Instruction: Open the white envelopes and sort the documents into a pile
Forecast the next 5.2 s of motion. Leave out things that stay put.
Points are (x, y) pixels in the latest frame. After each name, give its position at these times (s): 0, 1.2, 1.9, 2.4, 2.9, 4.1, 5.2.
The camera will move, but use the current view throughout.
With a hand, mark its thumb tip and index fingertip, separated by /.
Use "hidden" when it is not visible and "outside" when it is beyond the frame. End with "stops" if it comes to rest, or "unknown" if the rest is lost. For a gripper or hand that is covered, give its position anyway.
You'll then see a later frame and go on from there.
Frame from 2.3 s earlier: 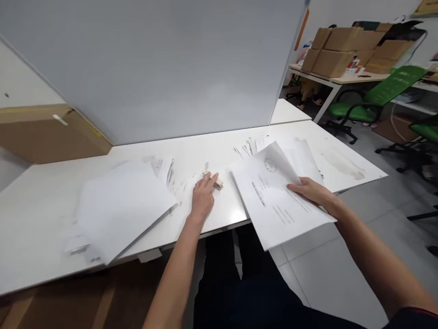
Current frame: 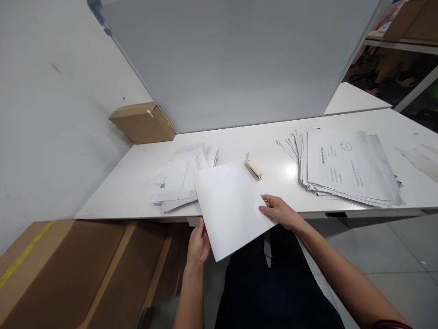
white document with round stamp and bold title: (231, 207) (240, 199) (238, 202) (242, 202) (242, 201) (293, 177) (325, 216)
white document with logo and stamp: hidden hidden (218, 195) (219, 196) (220, 195) (185, 175) (185, 190)
left hand: (203, 217)/(210, 217) (232, 202)/(234, 210) (227, 208)/(224, 202) (228, 207)/(229, 212) (228, 207)/(228, 212) (163, 192)/(159, 194) (282, 218)/(278, 200)
right hand: (259, 207)/(252, 200) (243, 201)/(241, 206) (240, 207)/(240, 213) (235, 211)/(236, 212) (239, 207)/(240, 214) (329, 163)/(333, 166) (276, 246)/(274, 228)

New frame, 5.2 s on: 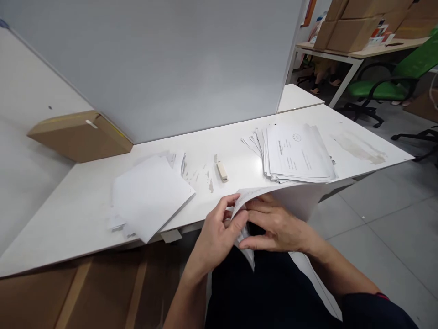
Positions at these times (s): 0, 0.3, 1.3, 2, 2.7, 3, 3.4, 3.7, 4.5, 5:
white document with round stamp and bold title: (277, 203) (253, 192) (228, 212) (206, 155) (220, 160) (205, 171) (217, 188) (218, 191) (219, 188) (250, 219)
left hand: (244, 213)/(242, 197) (194, 203)/(200, 205) (208, 222)/(211, 219) (186, 201)/(187, 191) (203, 186)/(201, 180) (188, 187)/(184, 183) (202, 200)/(192, 184) (204, 203)/(203, 199) (200, 202)/(198, 198) (212, 198)/(214, 195)
right hand: (241, 240)/(239, 224) (278, 194)/(275, 192) (257, 210)/(257, 207) (253, 184)/(248, 176) (242, 178)/(237, 180) (257, 168)/(246, 167) (273, 166)/(264, 174) (269, 169)/(262, 177) (268, 166)/(261, 174) (269, 217)/(270, 226)

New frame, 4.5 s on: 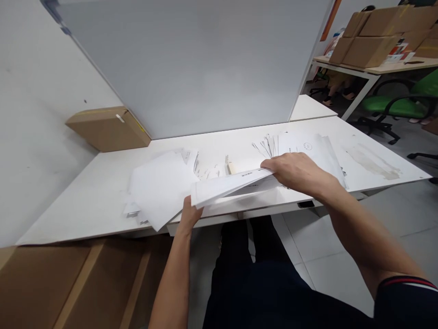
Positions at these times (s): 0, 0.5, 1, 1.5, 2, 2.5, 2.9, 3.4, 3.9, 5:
white document with round stamp and bold title: (229, 186) (257, 219) (278, 229) (277, 222) (276, 215) (276, 215) (314, 170) (301, 160) stops
white document with logo and stamp: (162, 188) (162, 188) (162, 188) (162, 188) (162, 188) (162, 188) (162, 188) (162, 188) (162, 188) (179, 188)
left hand: (211, 198)/(208, 194) (222, 194)/(224, 192) (237, 193)/(226, 184) (238, 188)/(229, 176) (238, 185)/(233, 171) (238, 185)/(232, 171) (233, 186)/(223, 172) (227, 198)/(227, 192) (146, 229)/(152, 233) (194, 210)/(196, 214)
right hand: (280, 169)/(273, 175) (277, 218)/(276, 228) (296, 218)/(288, 222) (292, 211)/(288, 215) (290, 205)/(286, 210) (290, 204)/(287, 210) (336, 176)/(333, 179) (326, 153)/(336, 150) (243, 194)/(238, 192) (200, 206)/(195, 208)

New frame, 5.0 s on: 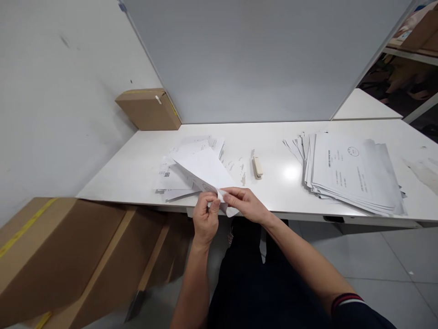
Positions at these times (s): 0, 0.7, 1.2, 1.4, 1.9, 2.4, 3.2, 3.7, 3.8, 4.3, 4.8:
white document with logo and stamp: (207, 175) (208, 188) (212, 187) (220, 182) (269, 144) (283, 141) (209, 181) (238, 163) (245, 164) (263, 153) (263, 154)
left hand: (217, 200)/(218, 204) (210, 226)/(211, 233) (222, 225)/(218, 235) (220, 224)/(218, 221) (187, 219)/(187, 218) (192, 214)/(191, 210) (220, 206)/(222, 203) (208, 182)/(208, 168) (206, 176)/(211, 163) (237, 167)/(232, 163) (242, 166)/(236, 157)
right hand: (225, 198)/(219, 199) (240, 193)/(243, 199) (248, 192)/(254, 202) (261, 186)/(258, 190) (314, 164)/(312, 169) (279, 178)/(273, 172) (261, 200)/(250, 192) (296, 188)/(294, 186) (297, 191)/(295, 189) (300, 177)/(298, 169) (292, 168)/(290, 163)

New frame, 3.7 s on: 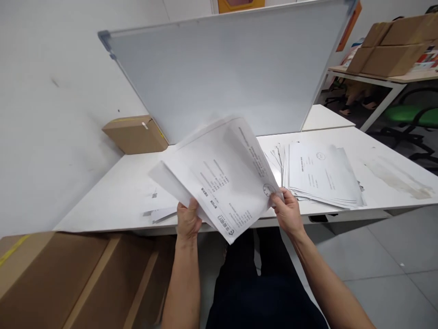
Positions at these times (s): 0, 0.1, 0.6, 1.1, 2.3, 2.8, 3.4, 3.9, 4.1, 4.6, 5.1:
white document with logo and stamp: (220, 177) (227, 177) (243, 165) (242, 166) (240, 196) (235, 194) (235, 189) (277, 223) (283, 233) (288, 231) (285, 227)
left hand: (192, 197)/(193, 184) (189, 192)/(195, 180) (217, 181)/(212, 177) (221, 179)/(217, 172) (212, 200)/(213, 188) (220, 199)/(220, 196) (217, 197)/(215, 194) (237, 199)/(228, 188) (244, 206)/(241, 196) (239, 197)/(240, 192) (235, 192)/(243, 181)
right hand: (273, 194)/(272, 192) (275, 196)/(275, 195) (275, 184)/(273, 177) (265, 176)/(265, 172) (289, 178)/(286, 184) (280, 178)/(278, 184) (280, 174)/(274, 180) (297, 217)/(297, 228) (301, 233)/(299, 241) (301, 228)/(300, 234) (297, 225)/(297, 232)

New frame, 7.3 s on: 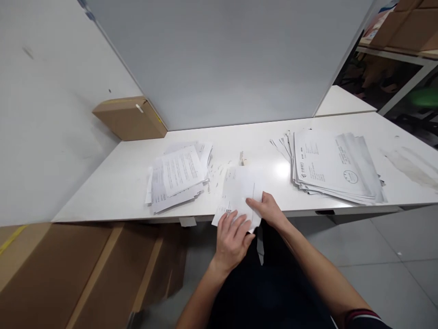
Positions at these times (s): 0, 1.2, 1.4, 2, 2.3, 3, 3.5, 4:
small white papers with QR code: (240, 201) (256, 221) (253, 212) (254, 182) (252, 174) (247, 175) (257, 176) (262, 198)
left hand: (249, 234)/(251, 224) (226, 206)/(243, 217) (237, 210)/(239, 216) (239, 196)/(240, 191) (232, 186)/(227, 177) (228, 179)/(229, 183) (239, 189)/(240, 184) (251, 203)/(253, 197)
right hand: (247, 197)/(245, 194) (268, 227)/(262, 216) (268, 219)/(263, 210) (267, 191)/(264, 181) (268, 180)/(264, 171) (261, 181)/(256, 175) (265, 183)/(260, 180) (280, 199)/(276, 200)

